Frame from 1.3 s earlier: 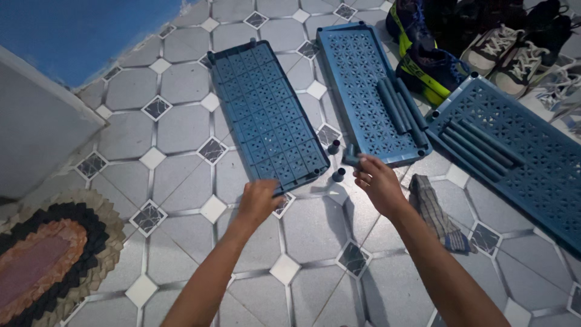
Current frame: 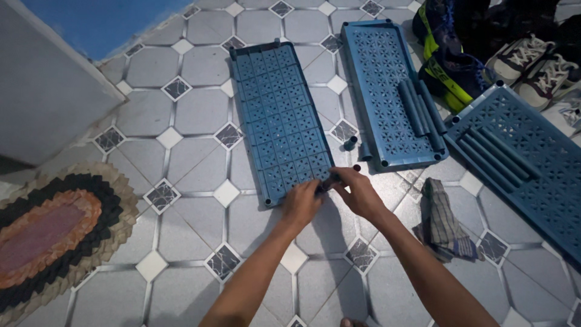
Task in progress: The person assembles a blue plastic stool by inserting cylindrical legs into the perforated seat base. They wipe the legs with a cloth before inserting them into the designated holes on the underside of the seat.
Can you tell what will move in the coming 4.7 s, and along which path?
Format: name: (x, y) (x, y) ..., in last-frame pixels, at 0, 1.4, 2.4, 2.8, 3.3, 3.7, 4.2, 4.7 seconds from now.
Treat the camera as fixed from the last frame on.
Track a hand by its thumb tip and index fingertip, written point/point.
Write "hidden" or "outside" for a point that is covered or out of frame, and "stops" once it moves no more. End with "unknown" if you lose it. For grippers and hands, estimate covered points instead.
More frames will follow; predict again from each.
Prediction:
short blue plastic leg: (331, 181) (402, 170) (327, 189) stops
left hand: (322, 199)/(318, 183) (360, 192)/(358, 194) (311, 203)/(309, 191) (311, 201)/(310, 191) (309, 201)/(310, 198) (311, 199)/(311, 197) (276, 211)/(271, 197) (265, 207)/(265, 208)
right hand: (333, 184)/(331, 169) (401, 176)/(405, 156) (329, 196)/(323, 181) (327, 195)/(324, 183) (329, 202)/(320, 176) (328, 195)/(326, 179) (327, 197)/(325, 172) (317, 193)/(327, 183)

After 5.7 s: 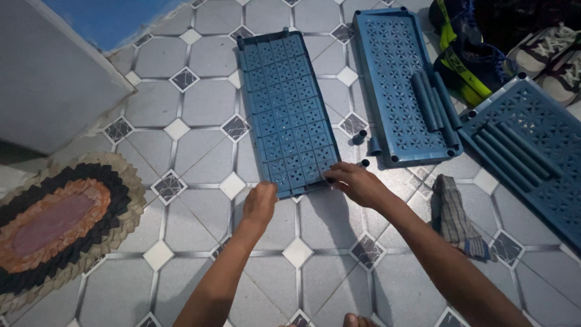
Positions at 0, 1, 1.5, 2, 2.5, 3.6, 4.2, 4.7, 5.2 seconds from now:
right hand: (333, 186)/(324, 173) (324, 183)/(331, 174) (338, 185)/(328, 171) (329, 188)/(340, 176) (325, 183)/(336, 175) (318, 203)/(322, 168) (333, 138)/(338, 161) (318, 152)/(324, 171) (322, 188)/(330, 168)

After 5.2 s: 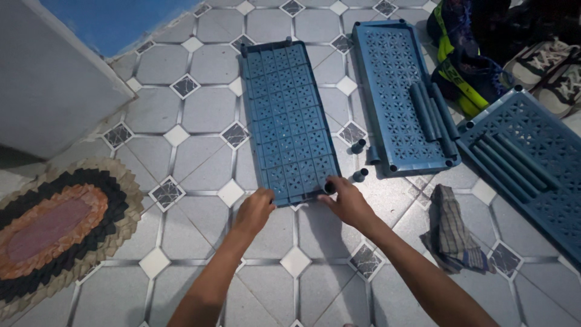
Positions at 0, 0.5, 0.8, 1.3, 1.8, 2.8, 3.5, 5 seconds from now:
blue perforated plastic panel: (290, 123) (272, 129) (260, 138) (263, 134) (277, 136) stops
short blue plastic leg: (330, 188) (338, 177) (343, 168) (379, 148) stops
short blue plastic leg: (360, 175) (360, 175) (363, 176) (368, 177) (405, 195) (355, 199) stops
left hand: (274, 207)/(271, 200) (290, 218)/(288, 208) (308, 222)/(302, 212) (325, 215)/(317, 206) (356, 217)/(347, 205) (335, 202)/(335, 198) stops
right hand: (321, 197)/(330, 178) (335, 183)/(336, 168) (342, 176)/(344, 155) (370, 182)/(374, 169) (408, 189)/(402, 182) (359, 205)/(348, 198) (356, 208)/(351, 194) (359, 211)/(352, 198)

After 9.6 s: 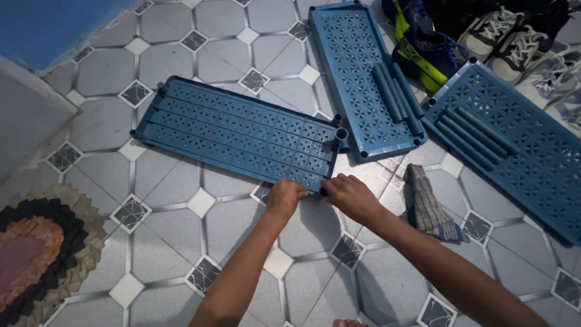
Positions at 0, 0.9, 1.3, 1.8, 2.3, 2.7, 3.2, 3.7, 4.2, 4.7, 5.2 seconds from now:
left hand: (306, 194)/(305, 191) (304, 194)/(304, 191) (306, 193)/(305, 188) (304, 194)/(303, 191) (305, 194)/(305, 190) (305, 193)/(305, 189) (301, 187)/(303, 189) (295, 183)/(294, 186) (291, 185)/(293, 187) (268, 174)/(242, 170) (240, 167)/(212, 171)
right hand: (324, 202)/(324, 184) (316, 195)/(331, 186) (330, 199)/(322, 185) (325, 206)/(317, 190) (317, 200)/(327, 188) (319, 194)/(326, 192) (339, 136)/(341, 160) (314, 148)/(319, 172) (300, 160)/(304, 178) (332, 142)/(338, 124) (341, 137)/(346, 128)

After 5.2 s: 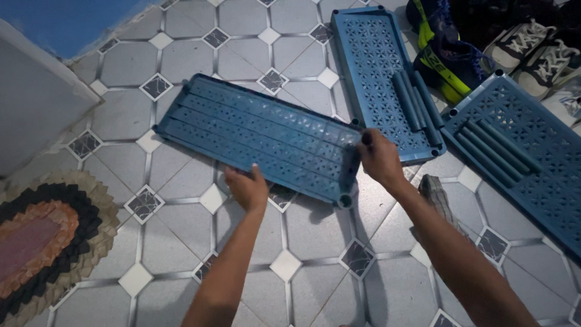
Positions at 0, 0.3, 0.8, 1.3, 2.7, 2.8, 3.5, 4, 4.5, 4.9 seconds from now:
blue perforated plastic panel: (261, 138) (273, 137) (274, 132) (283, 107) (327, 120) (324, 128) (291, 123) (293, 132) stops
short blue plastic leg: (365, 141) (378, 142) (381, 128) (404, 86) outside outside (256, 19) (261, 42) stops
short blue plastic leg: (344, 200) (355, 202) (367, 184) (410, 146) (438, 27) (427, 7) (312, 16) (312, 37) (310, 32) (309, 33)
left hand: (255, 168)/(228, 170) (251, 164)/(251, 166) (260, 162)/(257, 159) (285, 139)/(278, 139) (256, 129)/(251, 132) (257, 135)/(254, 148) (247, 150)/(253, 163) (252, 160)/(255, 169) (268, 172)/(264, 169) (274, 177)/(261, 164)
right hand: (360, 145)/(365, 136) (371, 146)/(377, 134) (386, 136)/(389, 117) (357, 177)/(351, 172) (393, 89)/(376, 95) (392, 89)/(373, 93) (335, 163)/(329, 164) (334, 167)/(328, 163) (340, 166)/(340, 158) (358, 157)/(355, 153)

